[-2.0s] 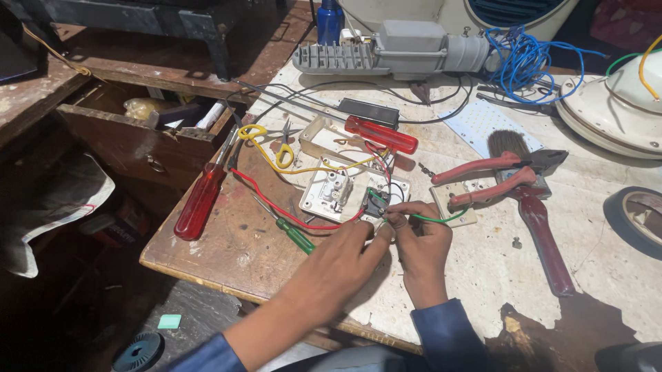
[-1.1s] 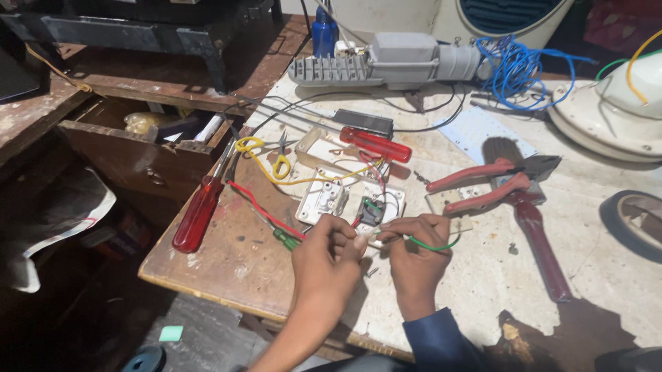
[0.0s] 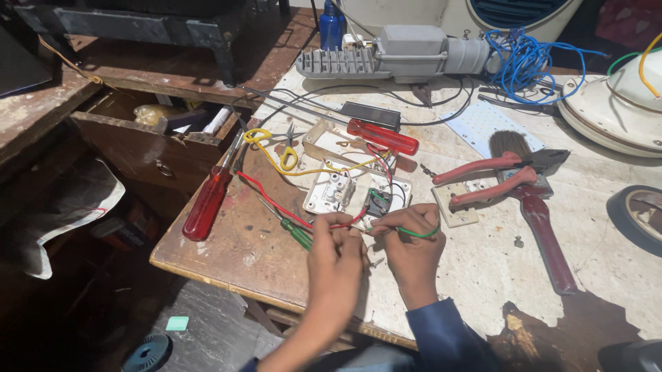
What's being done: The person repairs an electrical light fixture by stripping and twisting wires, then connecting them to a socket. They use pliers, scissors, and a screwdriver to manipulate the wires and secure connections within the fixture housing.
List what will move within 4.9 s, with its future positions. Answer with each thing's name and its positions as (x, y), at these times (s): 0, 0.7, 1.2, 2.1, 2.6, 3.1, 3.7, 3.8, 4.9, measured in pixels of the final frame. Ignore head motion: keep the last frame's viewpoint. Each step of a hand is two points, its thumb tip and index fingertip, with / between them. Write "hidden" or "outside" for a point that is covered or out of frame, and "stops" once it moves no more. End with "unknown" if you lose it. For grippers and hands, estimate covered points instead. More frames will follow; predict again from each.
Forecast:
short green wire: (419, 235) (441, 230) (452, 229) (452, 225) (447, 222) (436, 231) (420, 244) (421, 244) (464, 221)
yellow-handled scissors: (279, 146) (279, 146) (279, 146) (279, 146) (279, 146) (279, 146) (279, 146) (279, 146) (287, 134)
left hand: (357, 228)/(351, 219) (382, 251)/(408, 235) (370, 227)/(366, 194) (331, 211)/(328, 204) (366, 224)/(372, 179) (369, 209)/(347, 165) (281, 146)/(256, 99) (285, 139)/(268, 108) (284, 151)/(271, 127)
right hand: (388, 229)/(379, 227) (399, 227)/(396, 219) (407, 219)/(405, 214) (402, 210)/(402, 211) (394, 210)/(398, 207) (391, 215)/(390, 214) (385, 208)/(385, 197) (387, 203)/(388, 191) (406, 197)/(404, 191)

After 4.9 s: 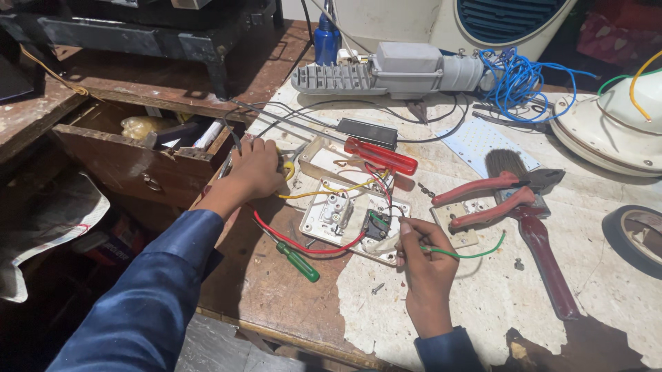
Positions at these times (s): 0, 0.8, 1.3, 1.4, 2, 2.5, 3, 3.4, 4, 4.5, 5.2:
short green wire: (463, 256) (465, 257) (466, 255) (467, 256) (469, 257) (466, 258) (469, 273) (465, 287) (458, 287) (435, 275) (430, 277)
yellow-handled scissors: (286, 162) (288, 156) (286, 163) (287, 162) hidden hidden (377, 291) (393, 308) (388, 300) (386, 294) (386, 292)
left hand: (281, 177)/(269, 152) (277, 168)/(275, 141) (284, 175)/(270, 154) (278, 176)/(270, 157) (272, 166)/(264, 145) (241, 152)/(236, 134) (370, 287)/(337, 283) (385, 306)/(348, 297) (384, 296)/(346, 296) (382, 292)/(346, 291) (383, 290)/(348, 281)
right hand: (405, 230)/(403, 223) (405, 230)/(403, 222) (406, 231)/(404, 222) (407, 231)/(405, 222) (407, 232)/(404, 224) (403, 232)/(402, 224) (405, 237)/(402, 231) (403, 243)/(403, 235) (395, 248)/(396, 243) (391, 248)/(392, 243) (390, 247)/(390, 241)

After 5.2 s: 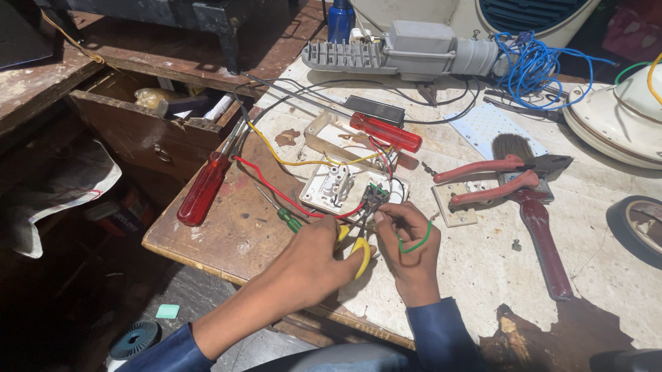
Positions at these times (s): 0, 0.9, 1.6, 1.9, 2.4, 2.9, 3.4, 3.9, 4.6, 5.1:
short green wire: (414, 248) (442, 264) (433, 223) (442, 221) (439, 223) (434, 211) (433, 225) (436, 222) (432, 200) (439, 202)
left hand: (365, 253)/(333, 245) (366, 258)/(333, 229) (371, 256)/(339, 241) (370, 253)/(341, 238) (360, 251)/(337, 235) (367, 267)/(337, 245) (366, 263)/(333, 262) (363, 261)/(332, 258) (360, 251)/(329, 242) (356, 250)/(337, 242)
right hand: (378, 217)/(378, 213) (384, 216)/(383, 207) (389, 220)/(390, 217) (389, 219)/(392, 212) (385, 217)/(387, 212) (391, 220)/(392, 213) (386, 218)/(388, 210) (383, 215)/(386, 208) (383, 213)/(386, 204) (387, 209)/(392, 201)

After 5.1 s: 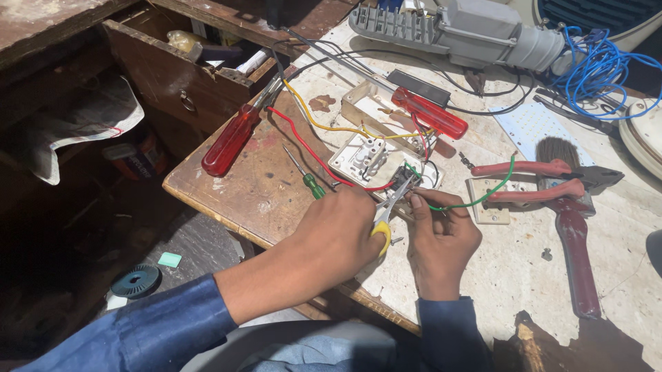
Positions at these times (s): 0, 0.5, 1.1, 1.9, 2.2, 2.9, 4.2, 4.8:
short green wire: (474, 203) (473, 222) (467, 233) (477, 253) (465, 255) (449, 251) (457, 271) (451, 271)
yellow-handled scissors: (383, 221) (378, 220) (385, 222) (397, 222) (383, 225) hidden (299, 82) (299, 82)
left hand: (377, 236)/(358, 225) (377, 232)/(357, 205) (382, 236)/(356, 211) (391, 237)/(372, 222) (384, 242)/(352, 207) (321, 122)/(296, 97) (397, 221)/(413, 203) (380, 195)/(384, 172)
right hand: (415, 200)/(422, 192) (419, 199)/(432, 192) (418, 197)/(432, 186) (431, 202)/(450, 190) (423, 200)/(445, 184) (426, 198)/(430, 189) (412, 211)/(432, 186) (397, 219)/(411, 198)

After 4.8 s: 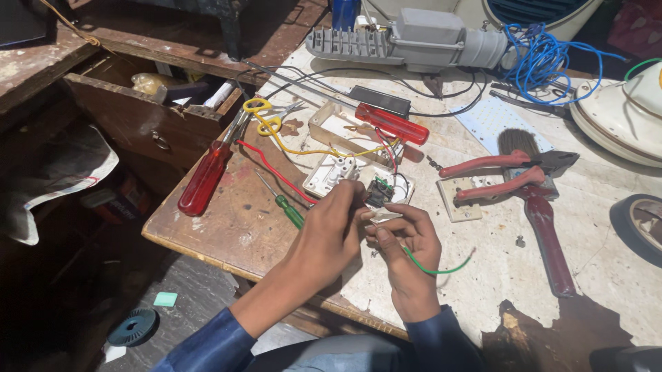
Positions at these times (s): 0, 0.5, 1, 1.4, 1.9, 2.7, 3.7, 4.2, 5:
left hand: (358, 212)/(358, 191) (358, 218)/(360, 193) (355, 250)/(374, 235) (363, 249)/(366, 227) (351, 242)/(371, 201) (359, 240)/(346, 210) (350, 273)/(373, 242) (359, 254)/(349, 223) (357, 254)/(350, 223)
right hand: (378, 229)/(388, 208) (376, 233)/(379, 215) (378, 235)/(380, 218) (379, 234)/(375, 228) (385, 232)/(382, 227) (377, 236)/(372, 235) (378, 241)/(370, 238) (374, 244)/(368, 241) (372, 239)/(370, 235)

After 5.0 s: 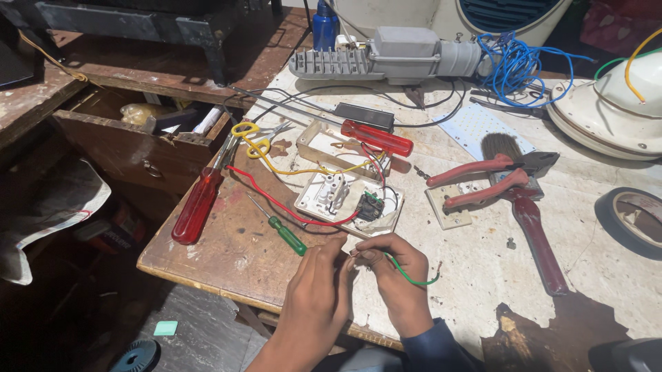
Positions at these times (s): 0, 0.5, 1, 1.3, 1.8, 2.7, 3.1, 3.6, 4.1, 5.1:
short green wire: (412, 281) (413, 273) (411, 249) (414, 253) (411, 254) (427, 253) (422, 249) (420, 251) (422, 250) (422, 243)
left hand: (348, 266)/(340, 238) (344, 261)/(334, 241) (338, 239)/(333, 232) (339, 231)/(335, 222) (350, 216)/(323, 195) (354, 230)/(359, 205) (350, 280)/(372, 259) (349, 257)/(336, 244) (347, 284)/(363, 246) (329, 268)/(334, 235)
right hand: (364, 250)/(362, 246) (363, 251)/(363, 245) (362, 251)/(365, 242) (369, 249)/(371, 245) (374, 254)/(374, 255) (387, 247)/(387, 245) stops

